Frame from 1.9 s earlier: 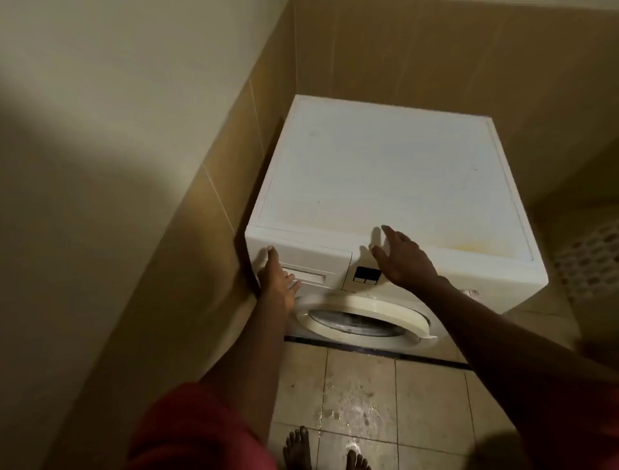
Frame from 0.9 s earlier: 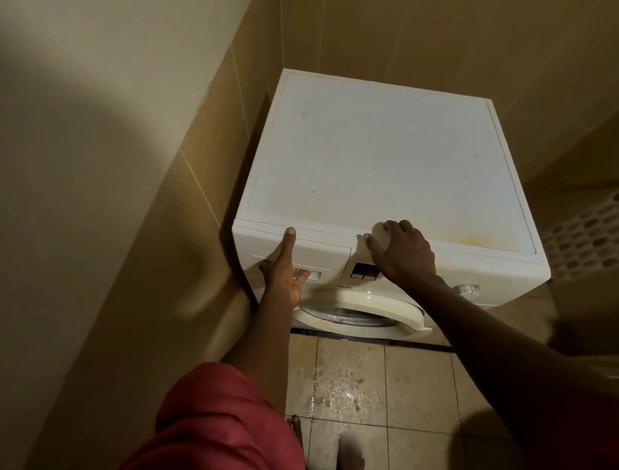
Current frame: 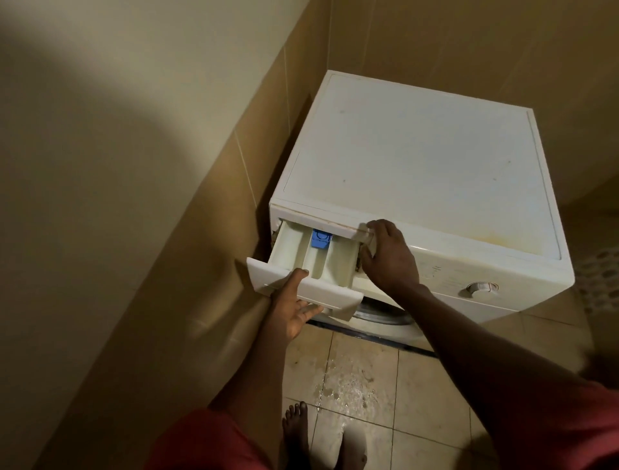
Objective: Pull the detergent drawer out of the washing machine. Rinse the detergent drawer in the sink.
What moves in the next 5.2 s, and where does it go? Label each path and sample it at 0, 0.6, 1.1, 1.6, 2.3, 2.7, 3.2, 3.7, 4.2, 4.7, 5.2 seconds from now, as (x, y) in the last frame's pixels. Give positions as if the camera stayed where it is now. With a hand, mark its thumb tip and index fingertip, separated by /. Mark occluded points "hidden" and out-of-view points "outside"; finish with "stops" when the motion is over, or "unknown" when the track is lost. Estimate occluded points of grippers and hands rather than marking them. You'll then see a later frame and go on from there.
white detergent drawer with blue insert: (311, 264) (309, 270) (307, 270) (309, 274) (399, 338) (511, 428) outside hidden hidden hidden hidden
left hand: (313, 278)/(302, 280) (312, 290)/(302, 290) (311, 289)/(302, 289) (306, 303)/(299, 305) (372, 357)/(362, 344) (492, 413)/(470, 401) outside unknown
right hand: (366, 246)/(369, 225) (320, 266)/(324, 238) (315, 265)/(317, 238) (315, 277)/(315, 249) (437, 289)/(457, 267) (605, 406)/(599, 428) outside unknown

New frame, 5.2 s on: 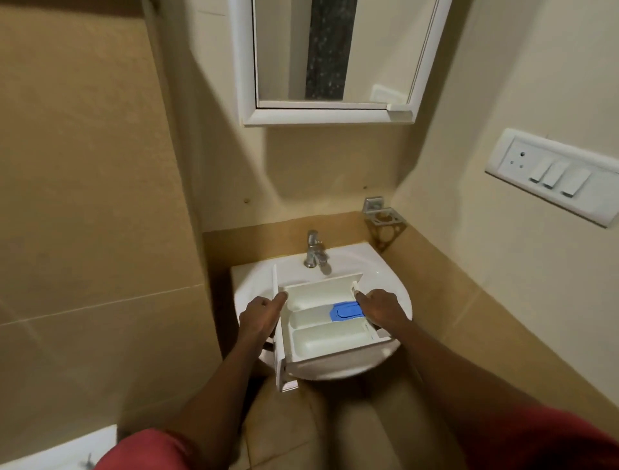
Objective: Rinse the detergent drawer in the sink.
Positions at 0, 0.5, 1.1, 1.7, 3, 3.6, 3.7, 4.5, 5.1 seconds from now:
white detergent drawer with blue insert: (323, 320) (335, 294) (340, 281) (341, 286) (335, 290) stops
left hand: (283, 292)/(278, 312) (309, 272)/(300, 288) (314, 272)/(303, 285) (313, 279)/(304, 291) (312, 288)/(299, 291) (309, 289)/(297, 293) (310, 289)/(298, 292) (306, 288)/(295, 295) (310, 286)/(298, 295)
right hand: (358, 290)/(371, 312) (351, 270)/(360, 281) (317, 236)/(319, 234) (335, 251)/(332, 249) (330, 275)/(334, 283) (312, 287)/(316, 283) (308, 294)/(308, 293) (328, 277)/(328, 277) (324, 278)/(325, 270)

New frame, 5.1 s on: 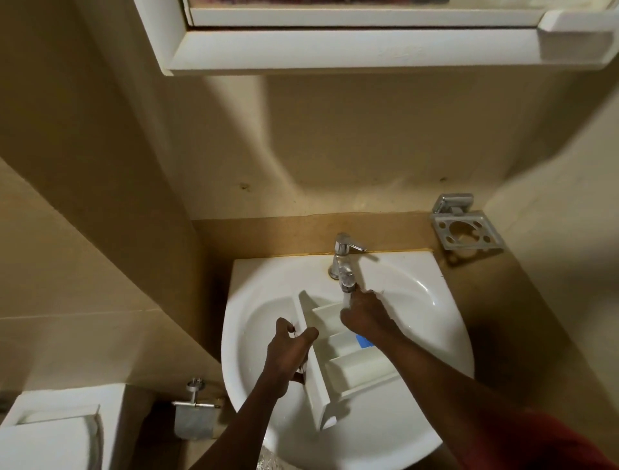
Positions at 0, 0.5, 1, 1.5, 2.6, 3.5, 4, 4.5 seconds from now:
white detergent drawer with blue insert: (348, 347) (355, 346) (352, 344) (342, 342) (352, 352) (334, 342) (319, 327) (320, 335)
left hand: (315, 334)/(299, 335) (313, 334)/(310, 337) (309, 334)/(304, 326) (303, 330)/(292, 321) (301, 288)/(300, 304) (299, 346)/(299, 334) (288, 333)/(277, 311) (282, 334)/(281, 318)
right hand: (347, 310)/(353, 294) (347, 319)/(344, 314) (331, 327)/(330, 333) (356, 299)/(358, 297) (366, 324)/(363, 324) (364, 292)/(362, 288) (341, 318)/(351, 294) (349, 303)/(352, 299)

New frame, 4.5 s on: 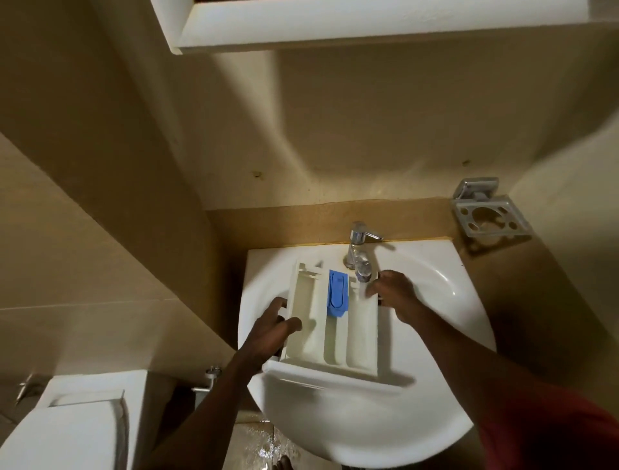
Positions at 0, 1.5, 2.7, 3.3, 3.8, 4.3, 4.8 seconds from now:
white detergent drawer with blue insert: (335, 325) (346, 322) (328, 313) (324, 313) (329, 321) (335, 319) (336, 316)
left hand: (297, 323)/(295, 307) (311, 334)/(310, 313) (297, 305)/(292, 286) (293, 307)/(293, 285) (292, 316)/(295, 296) (300, 313)/(299, 294) (300, 316)/(298, 298)
right hand: (365, 293)/(367, 288) (353, 297)/(345, 289) (379, 340)/(363, 314) (373, 325)/(361, 311) (387, 314)/(368, 286) (366, 352)/(348, 356) (399, 325)/(375, 305)

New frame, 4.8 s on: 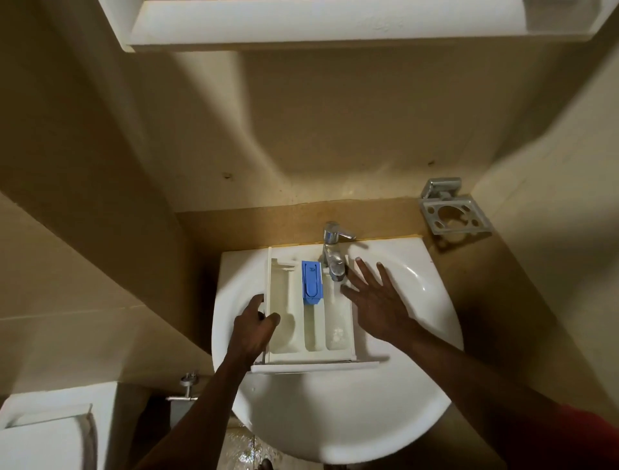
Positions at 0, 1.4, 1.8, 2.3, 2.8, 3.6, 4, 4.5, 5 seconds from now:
white detergent drawer with blue insert: (311, 315) (315, 320) (330, 332) (335, 330) (329, 322) (326, 319) (328, 323) (323, 321) (324, 319)
left hand: (276, 316)/(273, 298) (283, 329)/(275, 310) (318, 341)/(299, 335) (296, 296)/(292, 301) (304, 296)/(295, 301) (302, 289)/(286, 288) (305, 290)/(285, 287) (304, 288)/(282, 282) (302, 287)/(282, 282)
right hand: (373, 320)/(350, 302) (361, 321)/(353, 317) (361, 314)/(363, 314) (362, 295)/(361, 290) (351, 277)/(348, 270) (342, 313)/(325, 304) (314, 304)/(323, 299) (334, 311)/(326, 290) (359, 334)/(349, 294)

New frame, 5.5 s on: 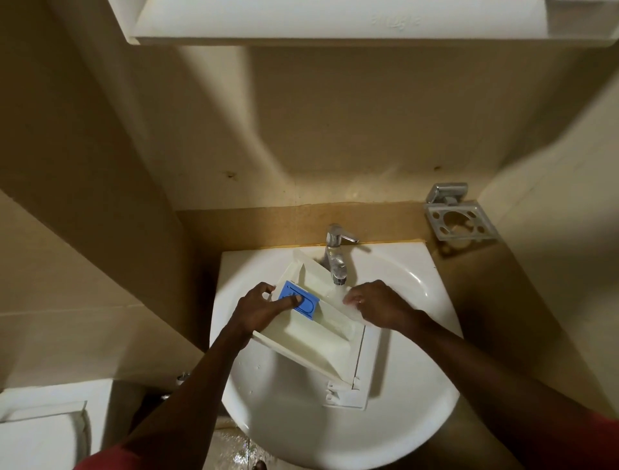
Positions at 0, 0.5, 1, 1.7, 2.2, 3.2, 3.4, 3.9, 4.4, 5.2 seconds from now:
white detergent drawer with blue insert: (319, 325) (306, 331) (302, 333) (303, 330) (312, 328) (315, 326) (309, 326) (297, 325) (302, 325) (302, 333)
left hand: (299, 293)/(279, 291) (278, 304)/(266, 310) (275, 303)/(260, 310) (280, 304)/(261, 304) (291, 300)/(270, 297) (299, 295)/(276, 289) (294, 293)/(270, 286) (284, 293)/(256, 290) (288, 293)/(257, 291) (273, 312)/(251, 315)
right hand: (361, 305)/(346, 301) (350, 337)/(340, 346) (328, 346)/(335, 333) (352, 320)/(328, 308) (327, 351)/(336, 339) (363, 354)/(367, 351) (370, 331)/(365, 316) (358, 335)/(362, 328) (356, 335)/(354, 330) (338, 307)/(338, 302)

